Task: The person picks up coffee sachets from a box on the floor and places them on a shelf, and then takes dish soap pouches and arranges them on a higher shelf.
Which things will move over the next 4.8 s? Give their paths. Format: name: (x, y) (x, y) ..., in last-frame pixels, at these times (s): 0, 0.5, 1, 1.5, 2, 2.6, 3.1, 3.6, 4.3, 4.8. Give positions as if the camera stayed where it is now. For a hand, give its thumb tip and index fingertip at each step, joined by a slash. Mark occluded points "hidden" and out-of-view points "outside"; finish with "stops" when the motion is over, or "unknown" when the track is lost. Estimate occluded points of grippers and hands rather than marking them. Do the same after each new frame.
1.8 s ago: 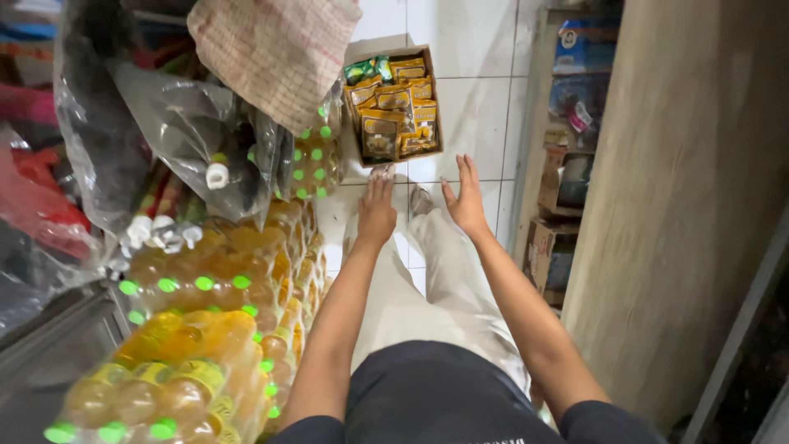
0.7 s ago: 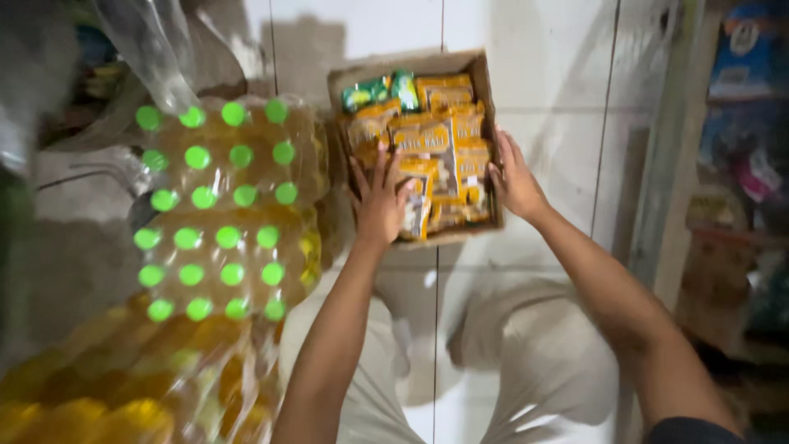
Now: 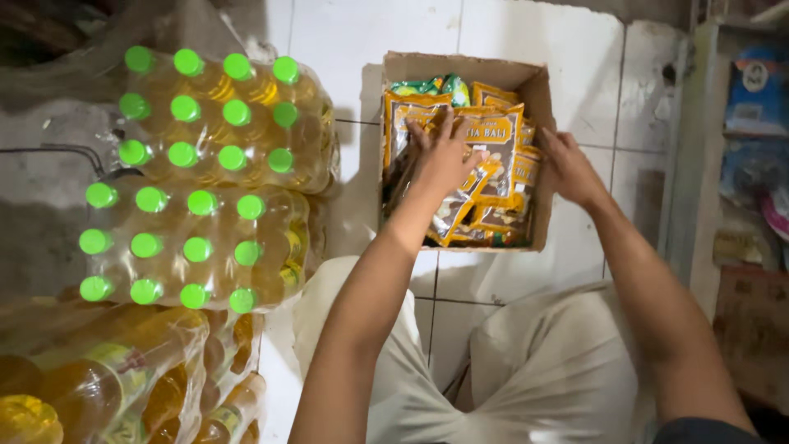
open cardboard box: (464, 153) (511, 188) stops
orange-brown Setia Bali coffee sachet: (486, 153) (496, 148) (548, 102) (461, 135) (414, 91) (431, 133) (384, 121) (409, 152) (451, 296) outside
orange-brown Setia Bali coffee sachet: (454, 200) (454, 200) (454, 200) (454, 200) (451, 189) (512, 148) (460, 145) (460, 160) (536, 390) hidden
orange-brown Setia Bali coffee sachet: (515, 191) (515, 191) (515, 191) (515, 191) (515, 191) (515, 191) (518, 188) (506, 192) outside hidden
left hand: (486, 151)/(464, 112) (480, 129)/(467, 105) (469, 131)/(428, 89) (450, 118)/(434, 113) (410, 86)/(400, 69) (469, 117)/(437, 75) (441, 118)/(393, 76) (448, 158)/(403, 126) (497, 301)/(466, 241) outside
right hand: (547, 159)/(543, 124) (507, 132)/(518, 121) (585, 83)/(589, 68) (532, 85)/(499, 99) (476, 137)/(469, 145) (542, 72)/(522, 93) (513, 176)/(518, 135) (504, 197)/(511, 169) outside unknown

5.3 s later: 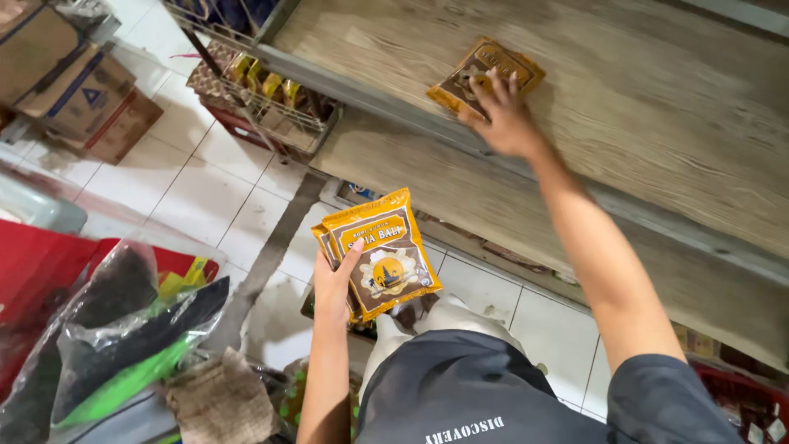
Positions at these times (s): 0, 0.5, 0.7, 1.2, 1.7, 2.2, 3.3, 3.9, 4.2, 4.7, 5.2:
orange-brown Setia Bali coffee sachet: (335, 257) (324, 254) (303, 253) (280, 254) (258, 224) (297, 244) (319, 272) (326, 273) (324, 270) (314, 253) (317, 232)
orange-brown Setia Bali coffee sachet: (382, 255) (374, 254) (355, 248) (331, 241) (312, 204) (344, 75) (309, 32) (306, 23) (309, 26) (302, 35) (302, 35)
orange-brown Setia Bali coffee sachet: (486, 81) (447, 83) (392, 70) (317, 39) (359, 6) stops
left hand: (360, 245)/(348, 229) (358, 243)/(341, 225) (337, 240)/(321, 224) (309, 238)/(293, 226) (292, 203)/(270, 191) (277, 233)/(266, 223) (287, 265)/(285, 257) (296, 265)/(298, 255) (294, 259)/(294, 249) (279, 239)/(284, 230) (294, 215)/(295, 212)
right hand: (463, 119)/(474, 82) (437, 115)/(436, 94) (383, 103)/(379, 82) (307, 72)/(300, 47) (346, 179)/(336, 148) (366, 71)/(375, 74) (301, 63)/(331, 24) (282, 68)/(274, 44) (280, 75)/(276, 46) (332, 180)/(317, 204) (340, 243)/(341, 201)

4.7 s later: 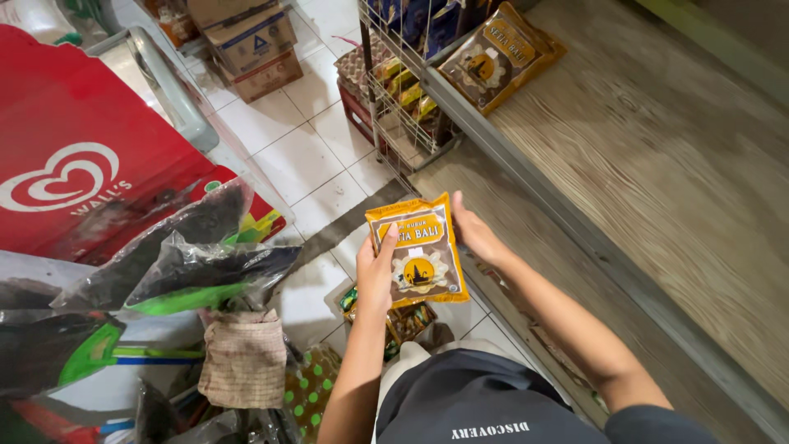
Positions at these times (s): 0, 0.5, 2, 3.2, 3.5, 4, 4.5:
orange-brown Setia Bali coffee sachet: (418, 254) (432, 239) (513, 36) (519, 47) stops
left hand: (392, 227)/(397, 220) (417, 213)/(416, 209) (523, 67)/(508, 28) (482, 130)/(479, 91) (410, 241)/(394, 213) (393, 360)/(373, 335) (394, 348)/(375, 326)
right hand: (456, 194)/(429, 208) (445, 257)/(461, 218) (508, 67)/(544, 32) (519, 92)/(526, 55) (459, 202)/(455, 176) (426, 320)/(416, 298) (430, 327)/(422, 305)

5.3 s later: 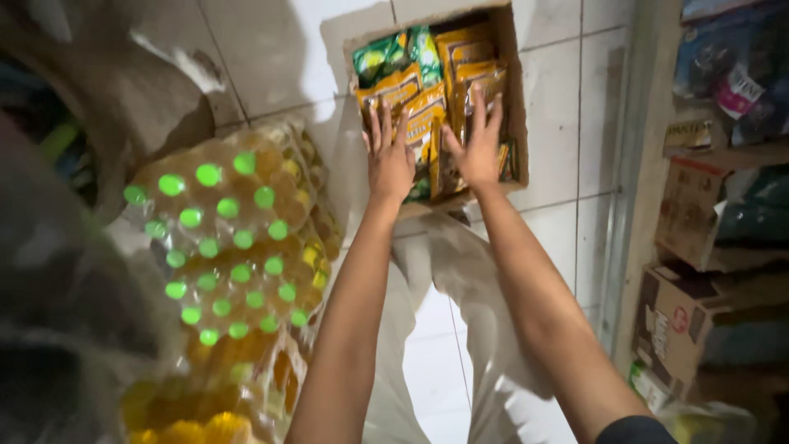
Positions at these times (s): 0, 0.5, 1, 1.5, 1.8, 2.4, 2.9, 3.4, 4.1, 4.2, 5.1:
orange-brown Setia Bali coffee sachet: (417, 133) (411, 166) (423, 183) (454, 235) outside hidden hidden hidden hidden hidden hidden
orange-brown Setia Bali coffee sachet: (390, 99) (379, 150) (413, 154) (434, 210) outside hidden hidden hidden outside hidden outside
orange-brown Setia Bali coffee sachet: (478, 99) (463, 112) (482, 161) (509, 215) (621, 270) outside outside outside stops
orange-brown Setia Bali coffee sachet: hidden (485, 127) (505, 198) (536, 291) (630, 414) outside outside outside stops
left hand: (406, 151)/(404, 108) (414, 168)/(408, 123) (409, 157)/(405, 137) (416, 190)/(409, 189) (556, 298)/(542, 303) unknown
right hand: (447, 130)/(481, 87) (474, 163)/(484, 118) (498, 201)/(533, 173) (534, 282)/(577, 264) (646, 403)/(701, 397) outside outside outside outside outside outside

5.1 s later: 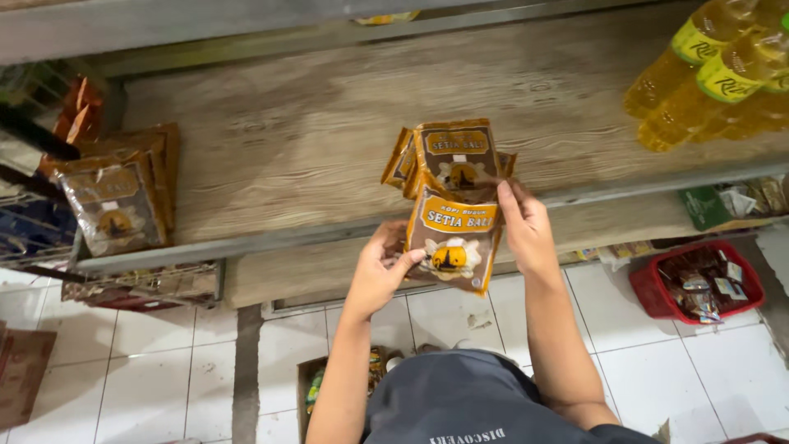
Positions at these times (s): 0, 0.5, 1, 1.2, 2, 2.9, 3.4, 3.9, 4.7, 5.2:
orange-brown Setia Bali coffee sachet: (454, 241) (477, 248) (478, 238) (413, 232) (266, 178) (213, 163) (203, 152) stops
orange-brown Setia Bali coffee sachet: (457, 158) (457, 158) (457, 158) (457, 158) (457, 158) (457, 158) (457, 158) (450, 156) (380, 184) (313, 198)
left hand: (420, 252)/(412, 226) (447, 223)/(444, 205) (444, 206)/(448, 203) (376, 199)/(381, 194) (230, 241)/(214, 225) (232, 237)/(212, 230) (235, 236)/(216, 227) (406, 193)/(396, 171) (360, 192)/(356, 179) (251, 204)/(279, 194)
right hand: (504, 187)/(485, 181) (523, 205)/(514, 205) (541, 187)/(531, 190) (459, 214)/(471, 172) (271, 188)/(294, 135) (241, 199)/(212, 181) (283, 242)/(266, 214) (475, 178)/(499, 152) (412, 223)/(435, 165) (340, 195)/(352, 154)

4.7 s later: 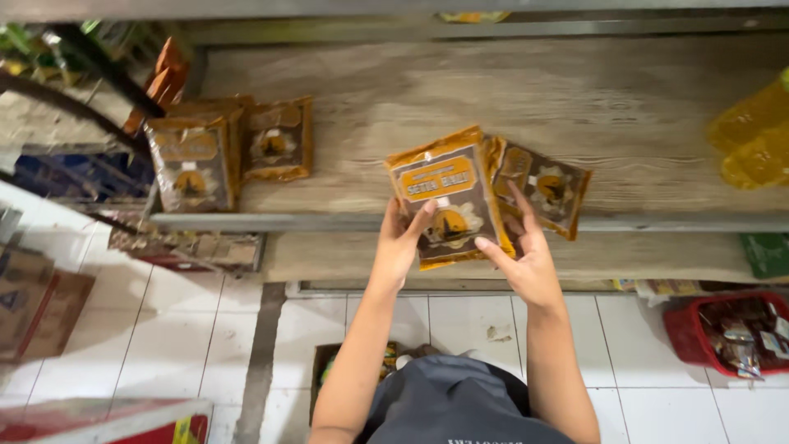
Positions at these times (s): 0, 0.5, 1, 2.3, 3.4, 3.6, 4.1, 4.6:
orange-brown Setia Bali coffee sachet: (449, 200) (382, 205) (288, 160) (266, 168) (239, 165) stops
orange-brown Setia Bali coffee sachet: (542, 185) (542, 185) (542, 185) (542, 185) (496, 195) (480, 224) (490, 255) (491, 268)
left hand: (428, 205)/(422, 190) (319, 204)/(344, 196) (271, 222)/(228, 208) (276, 219)/(241, 201) (456, 230)/(454, 213) (459, 225)/(456, 212) (468, 255)/(470, 219) (476, 226)/(481, 218)
right hand: (480, 245)/(511, 187) (407, 205)/(424, 165) (308, 159)/(332, 129) (268, 189)/(263, 161) (500, 244)/(512, 215) (461, 271)/(465, 246) (523, 220)/(517, 213) (533, 226)/(524, 218)

